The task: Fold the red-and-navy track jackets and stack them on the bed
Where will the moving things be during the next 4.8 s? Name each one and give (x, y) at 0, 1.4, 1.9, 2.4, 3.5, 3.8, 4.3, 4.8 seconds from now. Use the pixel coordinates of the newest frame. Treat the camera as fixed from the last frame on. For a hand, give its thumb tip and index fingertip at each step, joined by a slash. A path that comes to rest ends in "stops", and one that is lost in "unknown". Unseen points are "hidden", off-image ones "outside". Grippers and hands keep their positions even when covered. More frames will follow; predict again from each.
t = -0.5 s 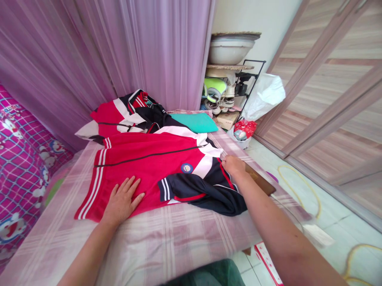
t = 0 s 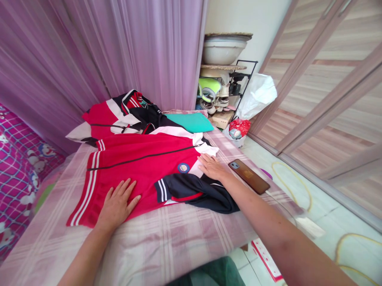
red-and-navy track jacket: (155, 169) (160, 158) (158, 160) (154, 166) (151, 167) (151, 167) (151, 167) (157, 167)
left hand: (137, 196)/(135, 182) (94, 179)/(94, 177) (90, 190)/(86, 192) (72, 202)/(69, 204) (127, 194)/(119, 182) (143, 185)/(140, 173) (175, 144)/(172, 135) (192, 132)/(192, 129)
right hand: (198, 166)/(197, 158) (200, 114)/(200, 112) (215, 164)/(217, 160) (218, 165)/(218, 158) (196, 174)/(194, 166) (206, 166)/(203, 161) (210, 168)/(207, 163) (216, 169)/(206, 166)

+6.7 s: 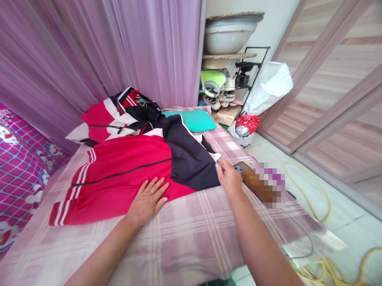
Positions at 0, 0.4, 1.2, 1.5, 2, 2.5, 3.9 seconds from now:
red-and-navy track jacket: (148, 168) (149, 170) (155, 168) (156, 168) (154, 169) (151, 169) (148, 171)
left hand: (165, 198)/(169, 185) (168, 197)/(170, 184) (89, 201)/(82, 201) (74, 190)/(73, 193) (87, 184)/(83, 189) (90, 177)/(90, 181) (96, 152)/(95, 154)
right hand: (218, 165)/(219, 159) (190, 182)/(189, 171) (191, 181)/(191, 171) (192, 181)/(191, 171) (191, 180)/(190, 171) (192, 181)/(190, 171) (158, 135)/(156, 132)

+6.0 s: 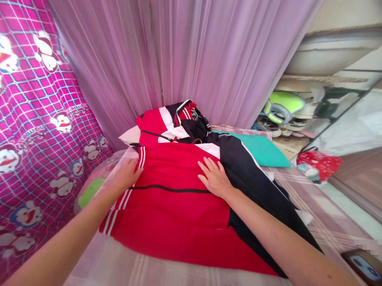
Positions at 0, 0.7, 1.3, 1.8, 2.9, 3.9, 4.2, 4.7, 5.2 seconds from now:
red-and-navy track jacket: (196, 195) (196, 195) (201, 193) (196, 193) (207, 195) (201, 195) (201, 194) (203, 197) (203, 197)
left hand: (144, 170)/(142, 162) (160, 192)/(162, 181) (178, 196)/(179, 181) (254, 184)/(253, 187) (141, 199)/(145, 197) (130, 227)/(141, 222) (146, 221)/(152, 207) (167, 217)/(165, 199) (171, 215)/(170, 199)
right hand: (200, 174)/(199, 163) (267, 211)/(260, 197) (287, 222)/(274, 211) (289, 230)/(270, 221) (296, 244)/(287, 241) (307, 252)/(288, 243) (291, 241)/(271, 222) (190, 207)/(192, 190) (259, 219)/(260, 211)

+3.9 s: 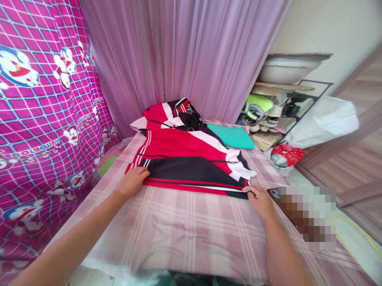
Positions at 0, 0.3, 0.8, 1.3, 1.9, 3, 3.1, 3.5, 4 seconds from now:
left hand: (142, 175)/(148, 175) (153, 171)/(156, 167) (166, 173)/(164, 164) (168, 172)/(168, 164) (168, 172)/(169, 165) (143, 159)/(140, 160) (148, 161)/(143, 165) (150, 161)/(146, 164) (149, 165)/(145, 161)
right hand: (250, 192)/(241, 190) (238, 182)/(230, 174) (181, 167)/(184, 160) (224, 175)/(227, 173) (214, 170)/(215, 161) (226, 172)/(225, 170) (222, 175)/(221, 175) (224, 191)/(221, 185) (223, 184)/(219, 182)

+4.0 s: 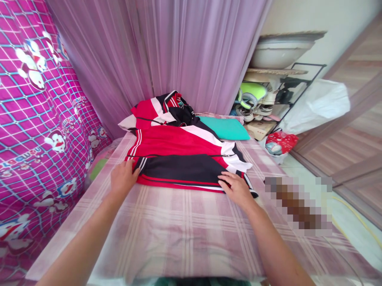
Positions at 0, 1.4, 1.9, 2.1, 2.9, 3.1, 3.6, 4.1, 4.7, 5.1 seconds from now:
red-and-navy track jacket: (184, 158) (183, 160) (184, 165) (185, 169) (183, 168) stops
left hand: (140, 167)/(136, 162) (133, 182)/(139, 178) (126, 187)/(132, 186) (125, 196)/(132, 194) (167, 180)/(166, 169) stops
right hand: (219, 180)/(215, 177) (245, 198)/(231, 190) (255, 195)/(243, 197) (257, 203)/(243, 205) (199, 177)/(199, 169) (215, 176)/(214, 168) (219, 177)/(217, 169) (219, 177)/(217, 169) (220, 176)/(217, 170) (237, 156)/(236, 153)

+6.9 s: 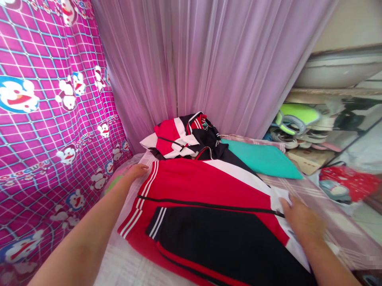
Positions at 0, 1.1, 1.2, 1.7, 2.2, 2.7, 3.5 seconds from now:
left hand: (149, 171)/(148, 170) (150, 162)/(151, 162) (151, 165)/(151, 167) (145, 187)/(143, 190) (143, 181)/(146, 177) (172, 186)/(168, 175) (173, 186)/(169, 174)
right hand: (283, 197)/(288, 198) (286, 195)/(294, 201) (285, 195)/(294, 201) (284, 194)/(291, 198) (284, 194)/(291, 198) (269, 175)/(271, 171) (243, 135)/(245, 135)

